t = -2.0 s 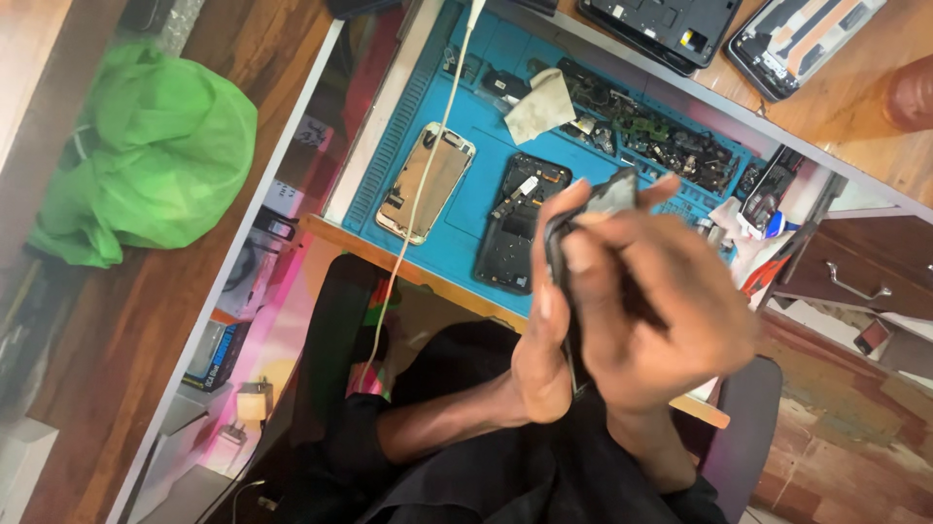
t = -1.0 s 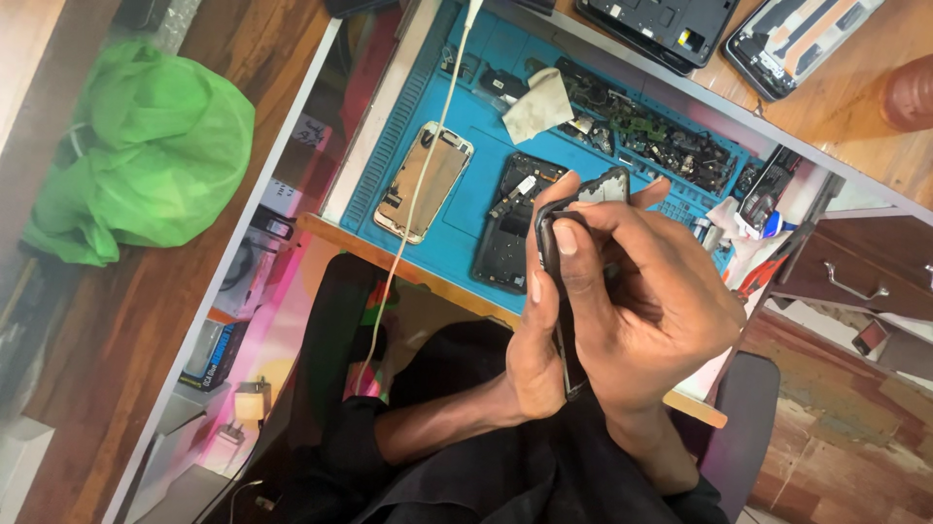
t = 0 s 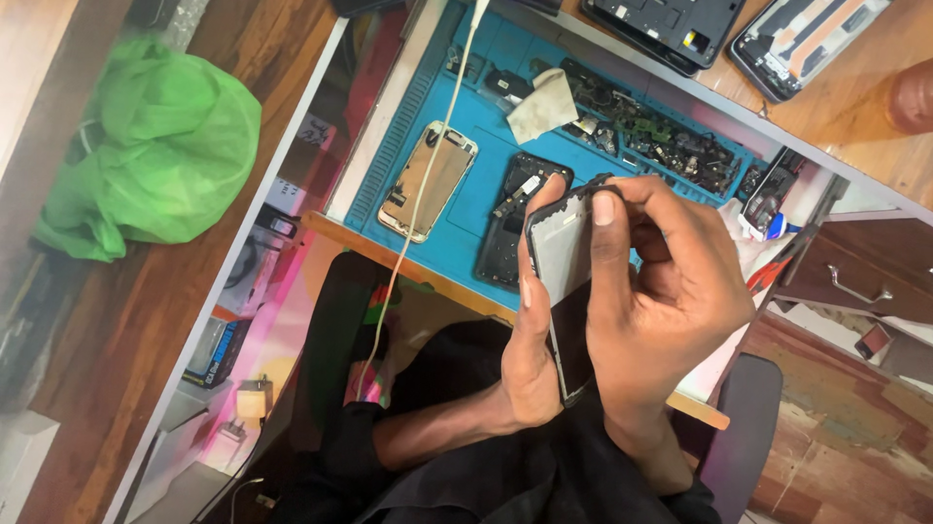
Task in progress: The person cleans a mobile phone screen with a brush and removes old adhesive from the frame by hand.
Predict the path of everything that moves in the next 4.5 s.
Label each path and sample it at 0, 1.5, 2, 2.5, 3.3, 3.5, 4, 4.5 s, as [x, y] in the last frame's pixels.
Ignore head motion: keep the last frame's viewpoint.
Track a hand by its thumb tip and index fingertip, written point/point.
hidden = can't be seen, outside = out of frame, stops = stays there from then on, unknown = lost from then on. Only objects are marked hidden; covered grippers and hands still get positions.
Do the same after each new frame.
silver and black phone frame: [579, 287] [573, 288] [587, 303] [588, 299] [594, 311] [582, 287] [586, 297] [588, 296]
left hand: [517, 280]/[554, 186] [516, 277]/[558, 199] [553, 294]/[575, 240] [544, 269]/[610, 245] [550, 237]/[616, 218] [539, 222]/[603, 190] [536, 218]/[609, 207] [542, 221]/[621, 202]
right hand: [605, 198]/[617, 192] [548, 236]/[574, 218] [562, 225]/[574, 198] [579, 227]/[596, 204] [587, 255]/[591, 234] [568, 268]/[573, 241] [588, 301]/[586, 275] [624, 220]/[645, 194]

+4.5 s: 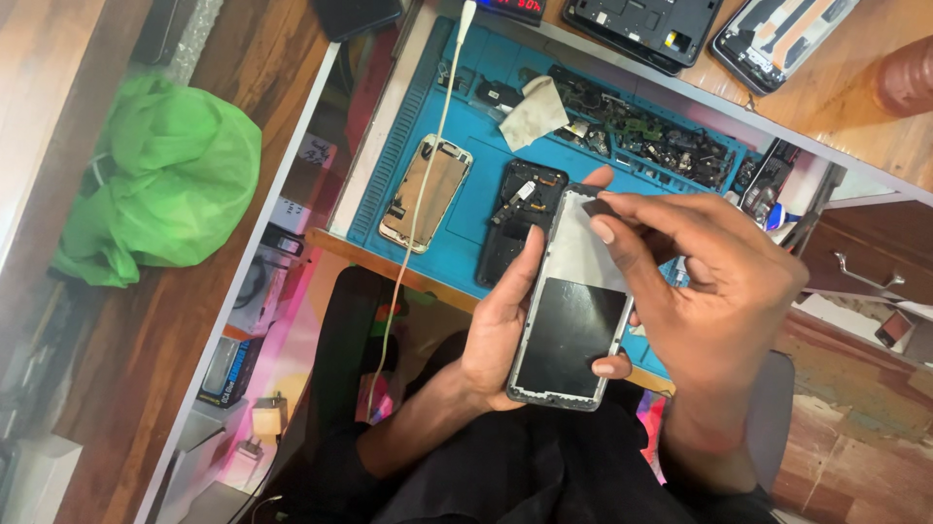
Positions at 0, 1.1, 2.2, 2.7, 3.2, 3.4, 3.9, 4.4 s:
silver and black phone frame: [577, 293] [577, 298] [568, 285] [550, 253] [544, 232] [555, 240] [567, 253] [562, 249]
small dark scraper blade: [596, 208] hidden hidden hidden hidden hidden [540, 257] hidden
left hand: [527, 222]/[604, 198] [544, 239]/[610, 241] [524, 222]/[588, 198] [502, 187]/[556, 149] [492, 172]/[546, 135] [497, 177]/[562, 139] [508, 190]/[582, 173] [510, 190]/[568, 151]
right hand: [605, 216]/[622, 189] [584, 221]/[593, 203] [542, 290]/[543, 265] [522, 333]/[511, 312] [519, 330]/[507, 311] [542, 295]/[532, 276] [552, 266]/[557, 231] [540, 278]/[540, 257]

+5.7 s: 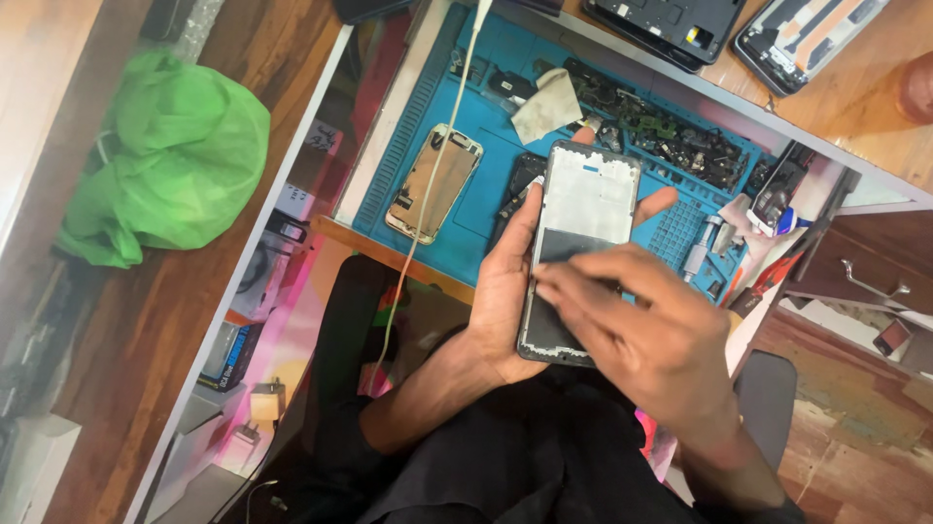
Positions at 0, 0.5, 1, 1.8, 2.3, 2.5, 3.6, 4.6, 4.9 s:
silver and black phone frame: [577, 252] [570, 261] [585, 271] [582, 270] [580, 271] [580, 271] [575, 271] [576, 246] [575, 243]
small dark scraper blade: hidden hidden [594, 187] [590, 174] [586, 173] [588, 169] hidden hidden hidden
left hand: [526, 187]/[584, 153] [528, 186]/[582, 156] [546, 202]/[615, 187] [544, 201]/[613, 214] [543, 202]/[611, 225] [542, 204]/[611, 224] [532, 197]/[589, 155] [539, 185]/[587, 151] [536, 182]/[586, 148]
right hand: [550, 296]/[552, 269] [546, 336]/[538, 309] [601, 198]/[616, 169] [593, 185]/[608, 160] [588, 181]/[604, 165] [591, 177]/[608, 156] [546, 330]/[536, 303] [550, 333]/[541, 308] [546, 334]/[539, 313]

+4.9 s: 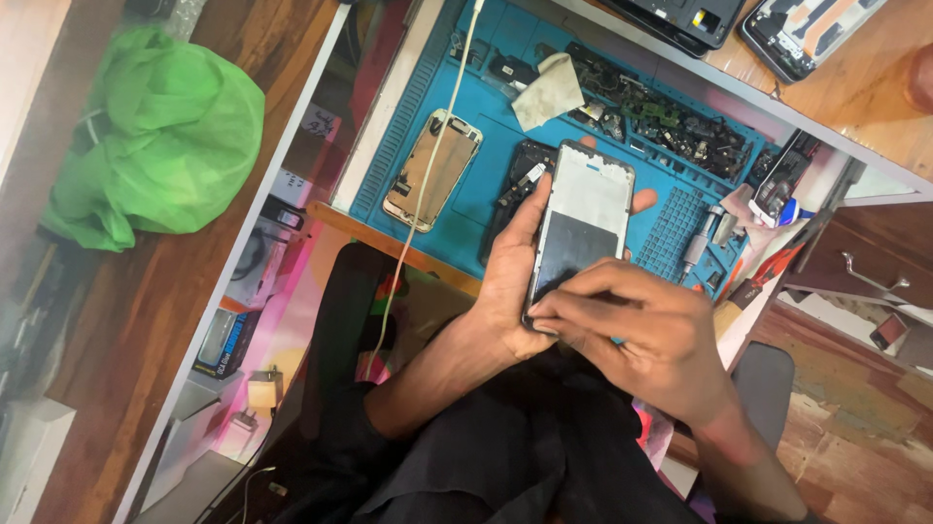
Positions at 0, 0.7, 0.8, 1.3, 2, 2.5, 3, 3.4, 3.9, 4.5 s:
silver and black phone frame: [579, 236] [578, 232] [586, 233] [625, 224] [597, 217] [597, 217] [588, 215] [589, 212] [588, 214] [582, 221]
small dark scraper blade: hidden hidden hidden [623, 319] [561, 295] [562, 294] [559, 293] [558, 292] [555, 293] hidden
left hand: [540, 173]/[592, 138] [542, 171]/[620, 169] [548, 164]/[623, 160] [572, 142]/[641, 113] [546, 150]/[638, 147] [544, 149]/[632, 144] [528, 144]/[593, 108] [531, 142]/[610, 121] [532, 144]/[613, 130] [524, 151]/[608, 152]
right hand: [548, 327]/[541, 305] [584, 298]/[554, 290] [593, 288]/[581, 278] [651, 318]/[668, 295] [571, 309]/[583, 270] [569, 304]/[579, 268] [552, 338]/[556, 313] [563, 301]/[572, 264] [558, 302]/[569, 266] [552, 320]/[546, 293]

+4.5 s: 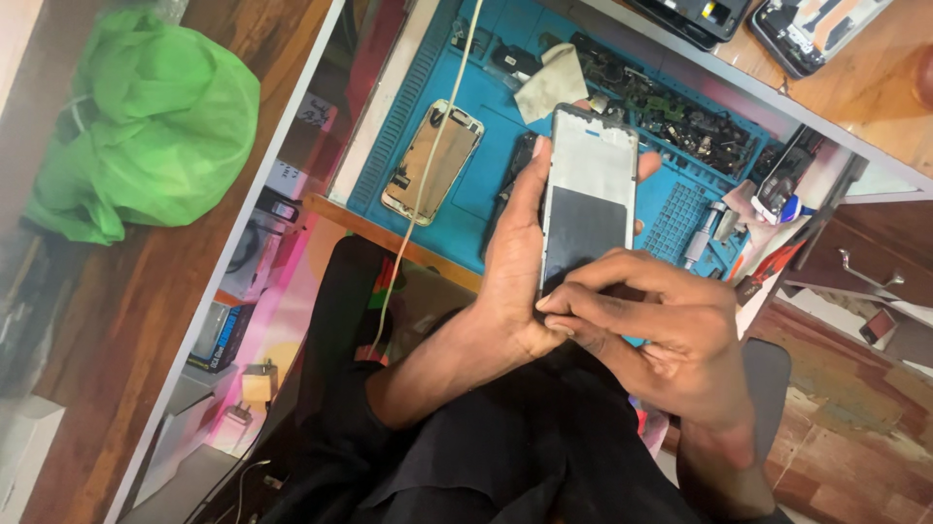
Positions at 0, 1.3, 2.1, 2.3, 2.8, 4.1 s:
silver and black phone frame: [589, 215] [589, 216] [598, 203] [602, 204] [598, 211] [628, 211]
left hand: [531, 142]/[617, 144] [543, 142]/[626, 145] [551, 131]/[641, 130] [557, 129]/[646, 134] [551, 133]/[657, 151] [569, 125]/[673, 138]
right hand: [558, 317]/[552, 289] [555, 301]/[555, 276] [552, 307]/[554, 280] [553, 306]/[555, 279] [569, 298]/[551, 293] [779, 276]/[801, 256]

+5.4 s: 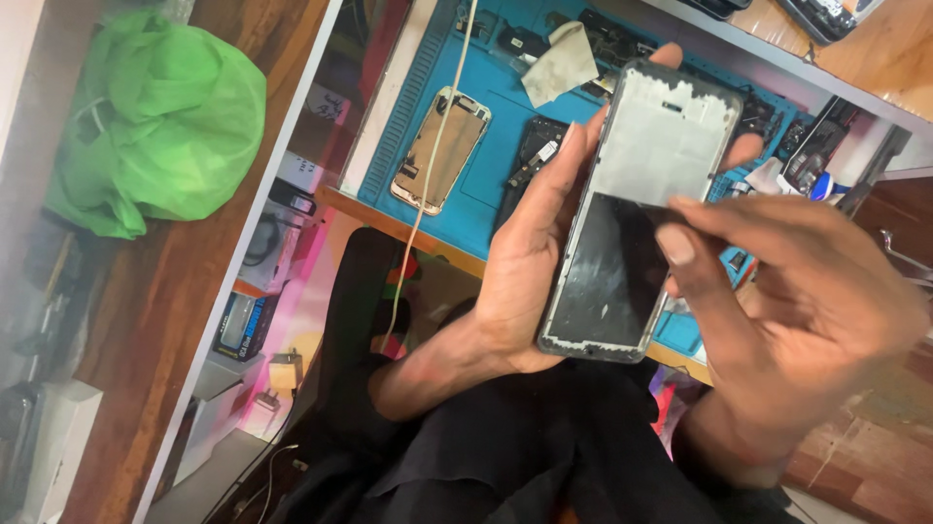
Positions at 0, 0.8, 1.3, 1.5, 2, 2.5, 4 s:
silver and black phone frame: [639, 213] [619, 237] [614, 235] [597, 227] [592, 219] [581, 205] [605, 206]
small dark scraper blade: [657, 211] [647, 112] [596, 167] [545, 257] [541, 252] hidden hidden
left hand: [563, 130]/[652, 94] [570, 159]/[645, 135] [563, 160]/[652, 159] [547, 151]/[625, 100] [535, 137]/[603, 91] [528, 119]/[592, 79] [562, 121]/[659, 127]
right hand: [673, 233]/[703, 215] [659, 126]/[681, 97] [604, 175]/[618, 146] [568, 262]/[572, 233] [551, 272]/[555, 243] [540, 297]/[538, 271] [709, 218]/[711, 211]

